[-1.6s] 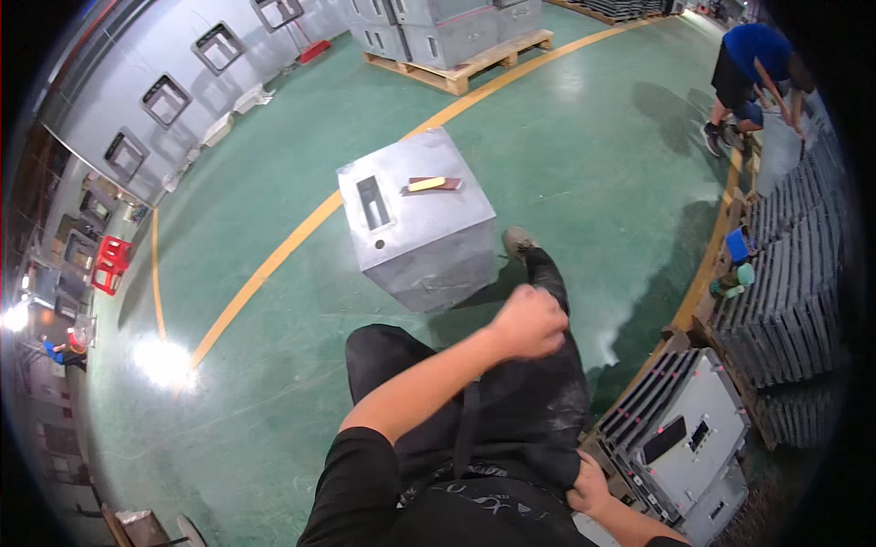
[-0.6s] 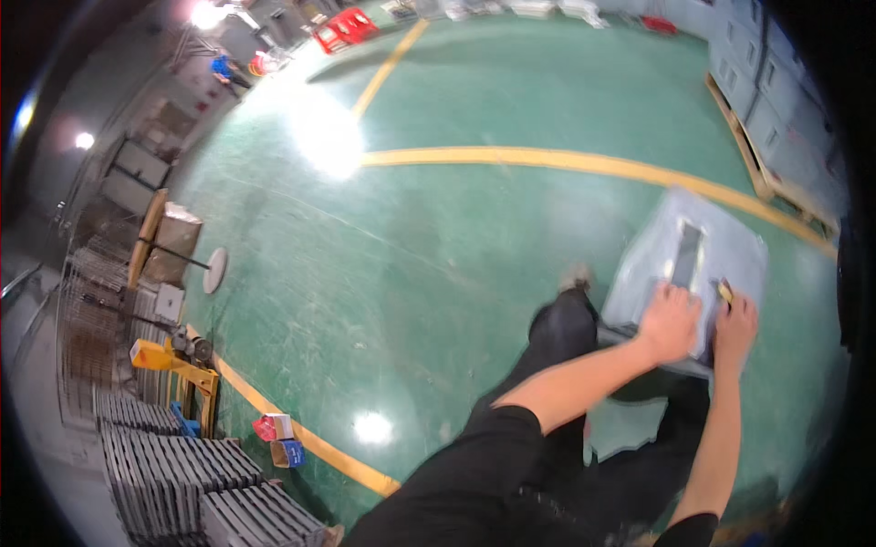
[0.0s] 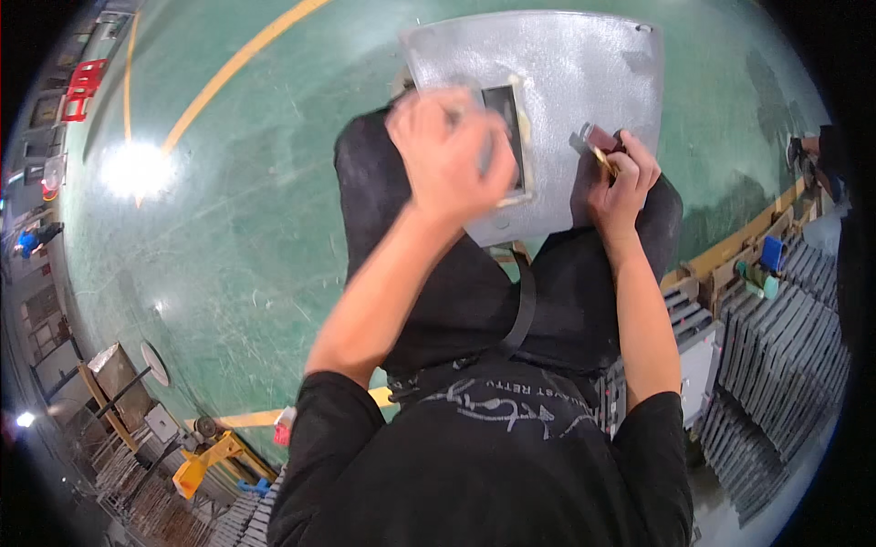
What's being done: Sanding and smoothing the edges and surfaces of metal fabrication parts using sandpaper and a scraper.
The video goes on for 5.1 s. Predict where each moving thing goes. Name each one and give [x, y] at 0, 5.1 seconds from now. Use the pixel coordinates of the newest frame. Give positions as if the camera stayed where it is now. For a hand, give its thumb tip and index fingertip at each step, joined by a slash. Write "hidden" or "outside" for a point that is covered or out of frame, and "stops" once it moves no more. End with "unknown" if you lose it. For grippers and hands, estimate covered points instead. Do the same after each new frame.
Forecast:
yellow-handled scraper blade: [602, 159] [554, 166]
right hand: [603, 151]/[612, 153] [582, 187]/[574, 183]

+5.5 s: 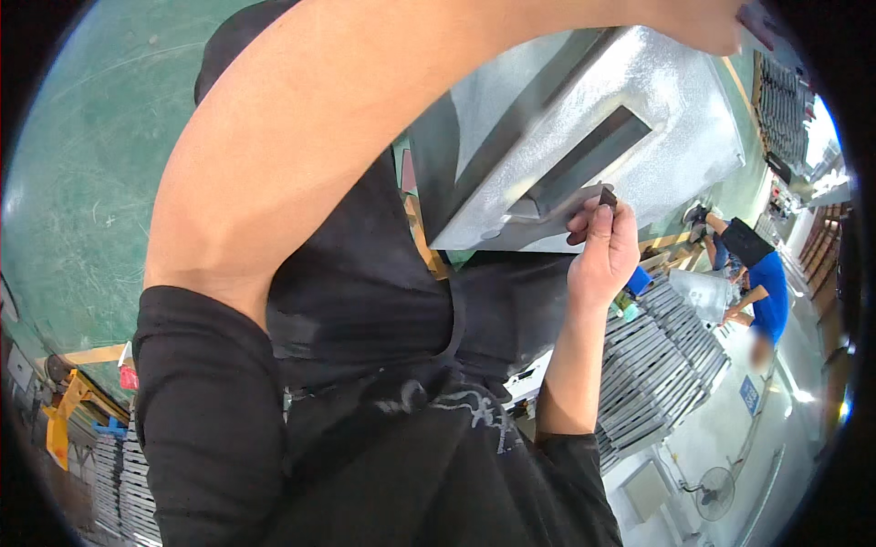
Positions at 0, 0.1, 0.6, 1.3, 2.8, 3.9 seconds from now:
grey metal box with rectangular slots: [575, 137] [572, 137] [566, 116] [570, 114] [589, 127] [566, 120]
yellow-handled scraper blade: [606, 200] [609, 199] [666, 144] [581, 208] [595, 223] [582, 231]
folded reddish-brown sandpaper: [754, 25] [727, 4] hidden hidden [729, 0] hidden
left hand: [718, 14]/outside [711, 13]/outside [717, 1]/outside [705, 11]/outside [730, 50]/[706, 17] [707, 6]/outside
right hand: [602, 202]/[586, 198] [604, 204]/[589, 201] [656, 152]/[650, 159] [575, 213]/[588, 224] [582, 234]/[592, 244] [573, 228]/[589, 249]

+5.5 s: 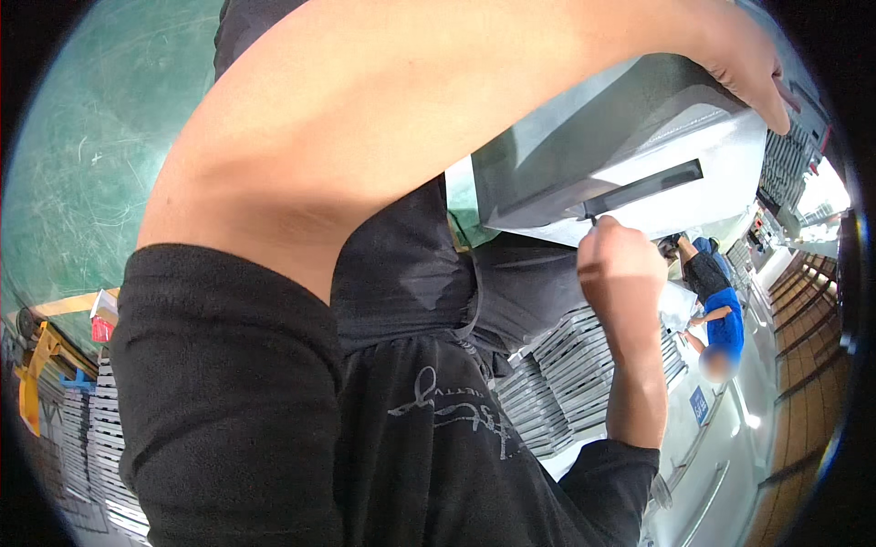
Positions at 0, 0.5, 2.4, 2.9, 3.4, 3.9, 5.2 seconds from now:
grey metal box with rectangular slots: [623, 144] [626, 143] [624, 145] [626, 142] [632, 138] [625, 142] [541, 59]
yellow-handled scraper blade: [594, 222] [607, 216] [589, 240] [598, 236] [595, 228] [596, 282] [540, 263]
left hand: [783, 140]/[765, 96] [770, 123]/[745, 69] [776, 113]/[751, 66] [775, 122]/[751, 78] stops
right hand: [595, 237]/[602, 248] [595, 228]/[602, 243] [586, 240]/[593, 254] [593, 240]/[601, 252] [594, 243]/[601, 246] [597, 251]/[586, 249] [548, 250]/[536, 255]

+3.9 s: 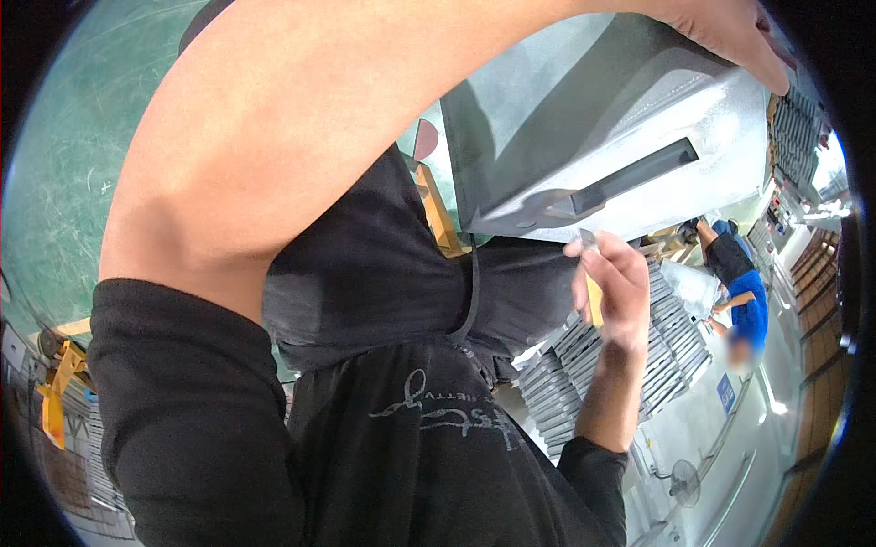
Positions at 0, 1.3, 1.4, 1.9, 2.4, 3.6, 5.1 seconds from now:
grey metal box with rectangular slots: [609, 126] [512, 47] [522, 52] [521, 37] [542, 74] [632, 121] [646, 80]
yellow-handled scraper blade: [593, 280] [524, 266] [529, 269] [532, 231] [523, 227] [694, 165] hidden
folded reddish-brown sandpaper: hidden hidden hidden hidden hidden outside [587, 11]
right hand: [592, 247]/[580, 245] [531, 252]/[515, 259] [537, 248]/[523, 257] [543, 240]/[515, 242] [526, 243]/[502, 245] [694, 165]/[698, 163] [748, 72]/[747, 65]

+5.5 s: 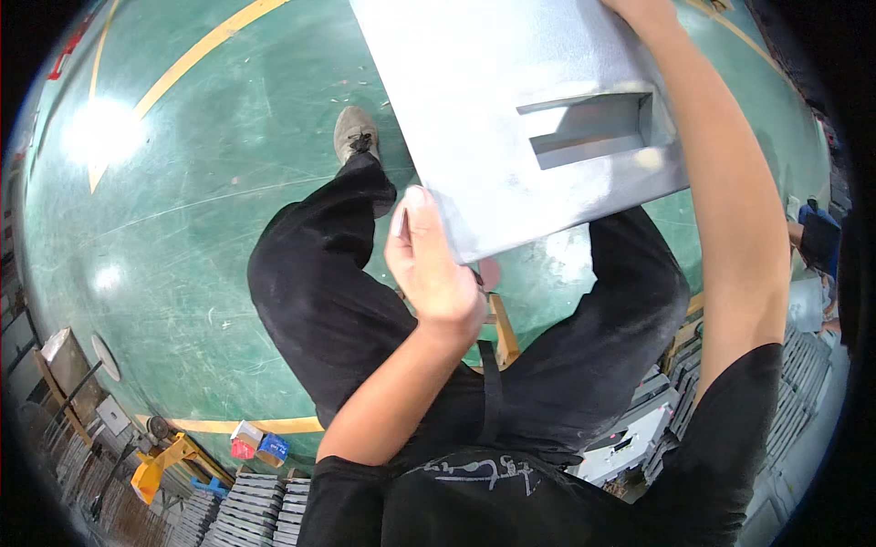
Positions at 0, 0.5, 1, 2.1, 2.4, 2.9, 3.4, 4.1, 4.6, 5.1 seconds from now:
grey metal box with rectangular slots: [527, 109] [507, 118] [509, 126] [482, 83] [495, 124] [528, 190] [555, 288] [550, 285] [544, 312] [548, 304]
yellow-handled scraper blade: hidden hidden hidden outside hidden hidden hidden [677, 299] [647, 291] [645, 292]
folded reddish-brown sandpaper: [401, 223] [511, 247] [587, 282] [595, 196] [593, 237] [570, 297] hidden hidden hidden hidden
left hand: [404, 192]/[447, 185] [517, 220]/[539, 214] [603, 263]/[604, 253] [587, 193]/[564, 191] [585, 236]/[561, 235] [567, 306]/[550, 306] [596, 166]/[573, 146] [590, 138]/[555, 93] [590, 174]/[559, 129] [591, 157]/[558, 116]

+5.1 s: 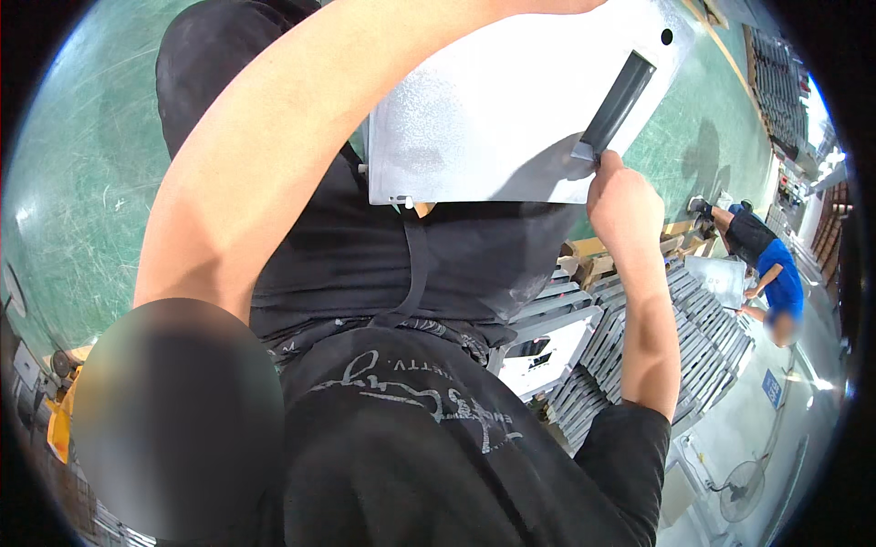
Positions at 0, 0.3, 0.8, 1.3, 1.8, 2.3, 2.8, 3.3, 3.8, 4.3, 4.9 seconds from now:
grey metal box with rectangular slots: [520, 107] [519, 109] [518, 107] [513, 104] [523, 107] [520, 105] [517, 109] [519, 111] [533, 106] [559, 109] [561, 110]
yellow-handled scraper blade: [598, 161] [601, 161] [609, 170] [592, 156] [608, 165] [602, 162] [598, 162] [606, 209] [566, 221] [561, 221] [579, 228]
folded reddish-brown sandpaper: hidden outside outside outside outside outside outside [616, 1] [598, 13] [575, 28] [583, 58]
left hand: outside outside outside outside outside outside outside outside outside [567, 29]/[563, 10] [559, 53]/[556, 32]
right hand: [602, 180]/[608, 172] [602, 166]/[602, 165] [606, 171]/[608, 173] [605, 171]/[607, 174] [603, 168]/[602, 179] [604, 167]/[604, 170] [601, 172]/[603, 172] [592, 180]/[585, 193] [573, 188]/[559, 190] [567, 190]/[547, 189] [580, 198]/[562, 194]

